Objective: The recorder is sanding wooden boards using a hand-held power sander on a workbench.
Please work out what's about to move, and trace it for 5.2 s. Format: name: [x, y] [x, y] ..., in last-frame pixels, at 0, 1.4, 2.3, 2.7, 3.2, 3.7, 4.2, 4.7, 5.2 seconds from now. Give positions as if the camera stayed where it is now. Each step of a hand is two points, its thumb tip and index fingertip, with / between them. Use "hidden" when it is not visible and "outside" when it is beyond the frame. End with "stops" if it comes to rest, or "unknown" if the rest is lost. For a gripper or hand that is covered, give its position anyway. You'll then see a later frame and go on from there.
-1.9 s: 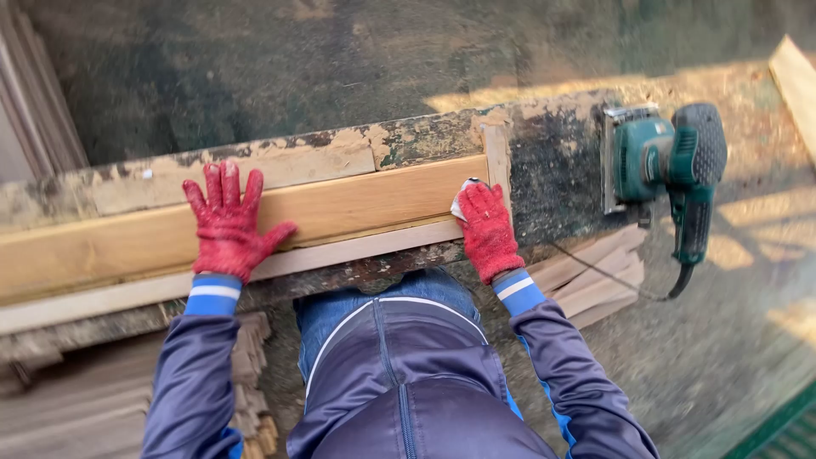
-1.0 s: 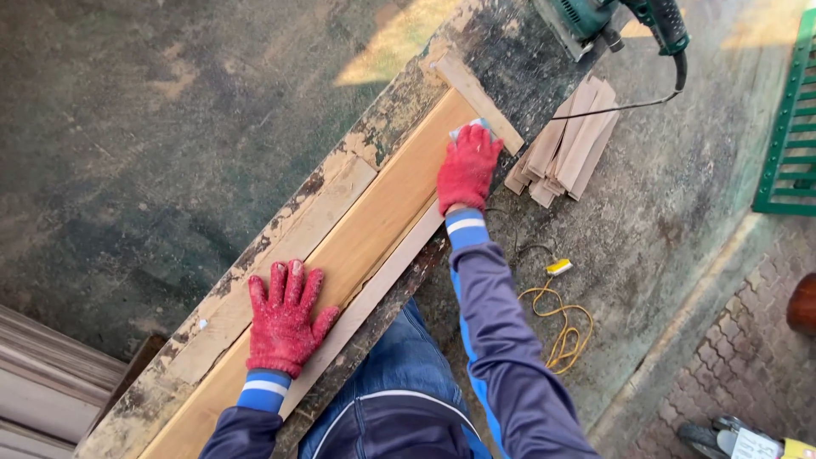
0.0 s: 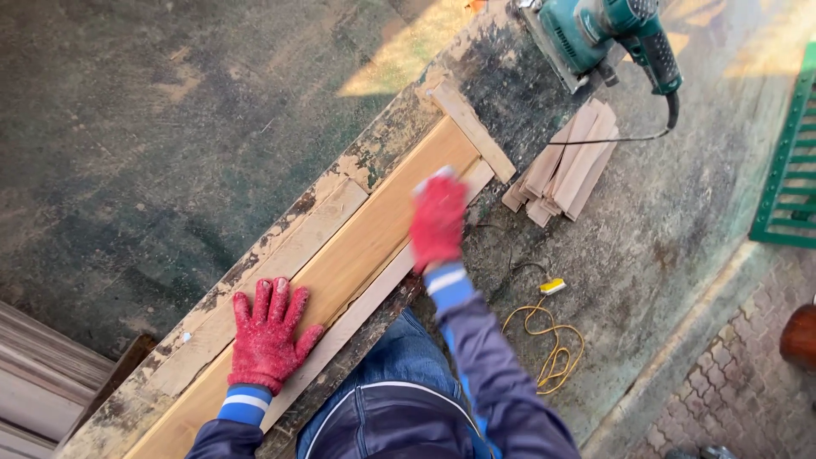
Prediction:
small folded piece of sandpaper: [436, 181] [470, 142] [449, 121] [378, 184] [375, 190] [356, 224] [360, 216] [378, 194] [438, 173]
right hand: [427, 193]/[436, 179] [456, 153]/[465, 128] [438, 138]/[444, 121] [374, 199]/[374, 179] [371, 208]/[367, 189] [352, 242]/[349, 222] [350, 240]/[353, 218] [364, 214]/[373, 190] [421, 187]/[438, 168]

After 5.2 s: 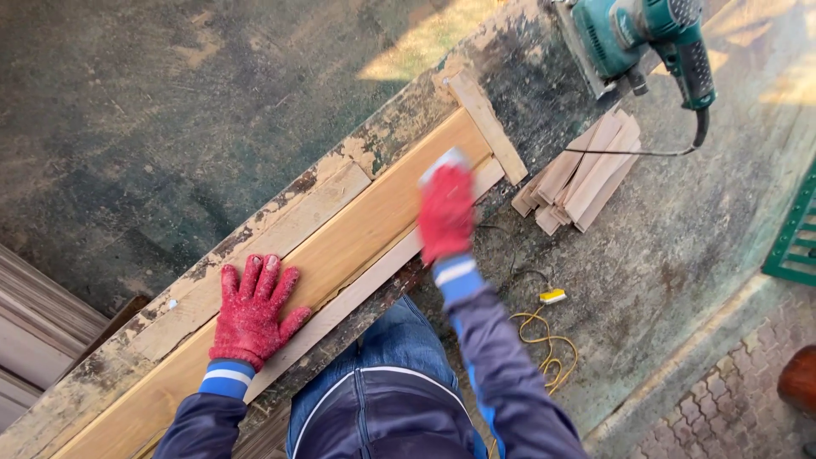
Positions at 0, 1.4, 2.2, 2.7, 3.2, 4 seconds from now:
small folded piece of sandpaper: [445, 166] [460, 168] [390, 196] [432, 146] [479, 143] [525, 98]
left hand: [310, 312]/[292, 270] [310, 312]/[294, 271] [310, 312]/[293, 270] [308, 313]/[293, 272] [306, 315]/[290, 273] [266, 327]/[203, 327]
right hand: [426, 178]/[445, 161] [447, 181]/[462, 167] [377, 207]/[387, 186] [413, 163]/[428, 141] [459, 158]/[476, 142] [499, 119]/[537, 90]

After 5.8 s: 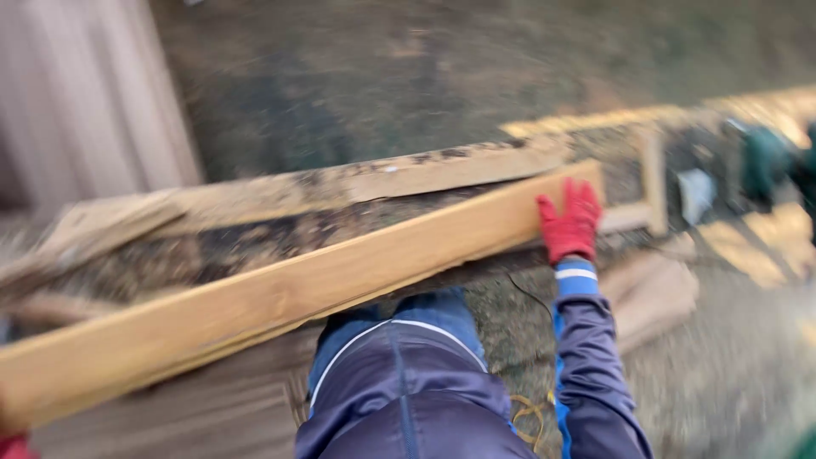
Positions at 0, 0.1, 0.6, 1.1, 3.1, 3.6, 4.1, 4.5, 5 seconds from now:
long yellowish wooden board: [300, 287] [325, 291] [349, 272] [355, 284] outside outside outside outside outside
left hand: [23, 391]/[54, 392] [16, 415]/[31, 413] [333, 350]/[341, 341] [363, 301]/[353, 312] outside outside outside outside outside
right hand: [538, 200]/[568, 182] [531, 194]/[562, 172] [556, 192]/[587, 168] [570, 183]/[591, 173] unknown

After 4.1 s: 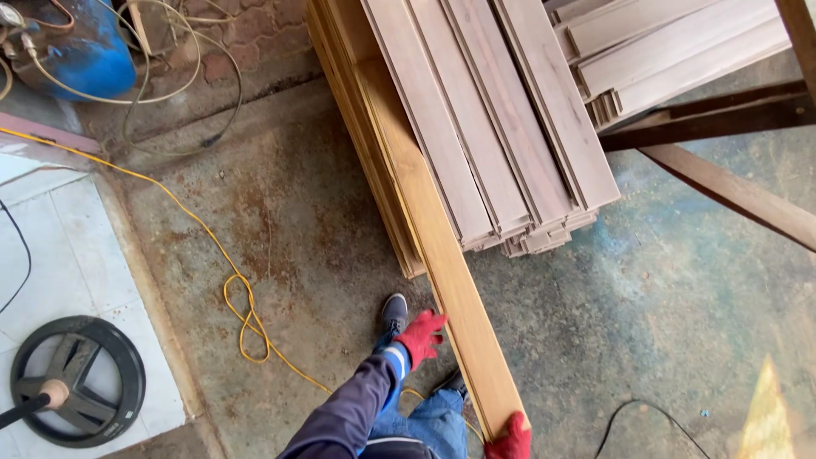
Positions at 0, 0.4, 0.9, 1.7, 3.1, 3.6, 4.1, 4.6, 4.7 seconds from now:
long yellowish wooden board: [436, 249] [411, 178] [404, 138] [437, 195] stops
left hand: [445, 311]/[433, 308] [422, 264]/[409, 243] [399, 223]/[391, 206] [453, 349]/[425, 338] outside/[706, 441] unknown
right hand: [517, 432]/[508, 422] [444, 336]/[463, 327] [439, 273]/[447, 276] [504, 445]/[490, 456] outside outside outside outside outside

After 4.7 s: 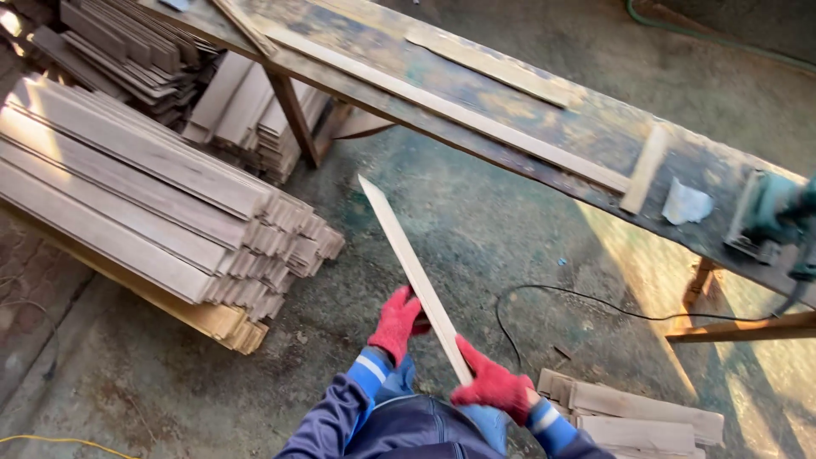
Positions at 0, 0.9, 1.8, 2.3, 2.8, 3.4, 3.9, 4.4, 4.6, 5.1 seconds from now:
short pale wooden board: [416, 278] [508, 130] [360, 58] [353, 69] [343, 60] [330, 47] [330, 47] [330, 47] [330, 47] [334, 52]
teal power sander: [775, 217] [775, 217] [775, 217] [775, 217] [775, 217] [780, 194] [797, 230] [661, 111] [539, 69] [410, 46]
left hand: [419, 298]/[423, 286] [421, 102]/[451, 97] [348, 21]/outside [356, 22]/outside unknown
right hand: [458, 397]/[456, 335] [591, 127]/[586, 132] [415, 59]/[410, 79] [423, 71]/[442, 82] [555, 118]/[574, 118] [784, 189]/[789, 202] [797, 228]/[781, 241] [639, 107]/[638, 118] [526, 63]/[532, 69] [397, 18]/[410, 16]

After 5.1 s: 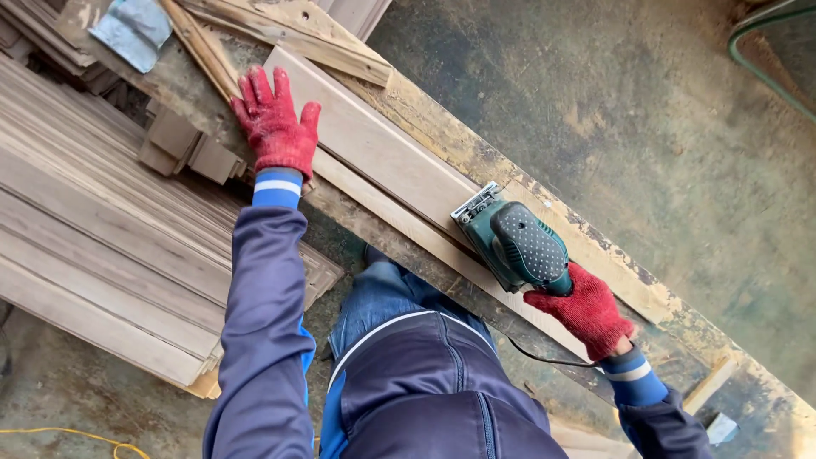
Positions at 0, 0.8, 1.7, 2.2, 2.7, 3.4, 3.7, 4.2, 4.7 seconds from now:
short pale wooden board: [389, 156] [387, 166] [390, 166] [383, 167] [383, 171] [382, 167] [381, 172] [381, 175] [388, 174]
teal power sander: [513, 242] [499, 201] [440, 65] [500, 141] [514, 190] [431, 83] [471, 128] [542, 203] [456, 135]
left hand: [312, 97]/[275, 62] [319, 49]/[283, 8] [316, 52]/[293, 14] [315, 51]/[289, 11] [314, 51]/[289, 14] [307, 60]/[293, 17] [308, 64]/[295, 20] [318, 78]/[283, 51] [300, 91]/[285, 60]
right hand: [529, 301]/[540, 272] [516, 291]/[529, 261] [406, 205]/[415, 177] [476, 238]/[498, 235] [496, 267]/[522, 276] [402, 209]/[409, 187] [457, 240]/[469, 217] [532, 277]/[556, 288] [462, 231]/[475, 225]

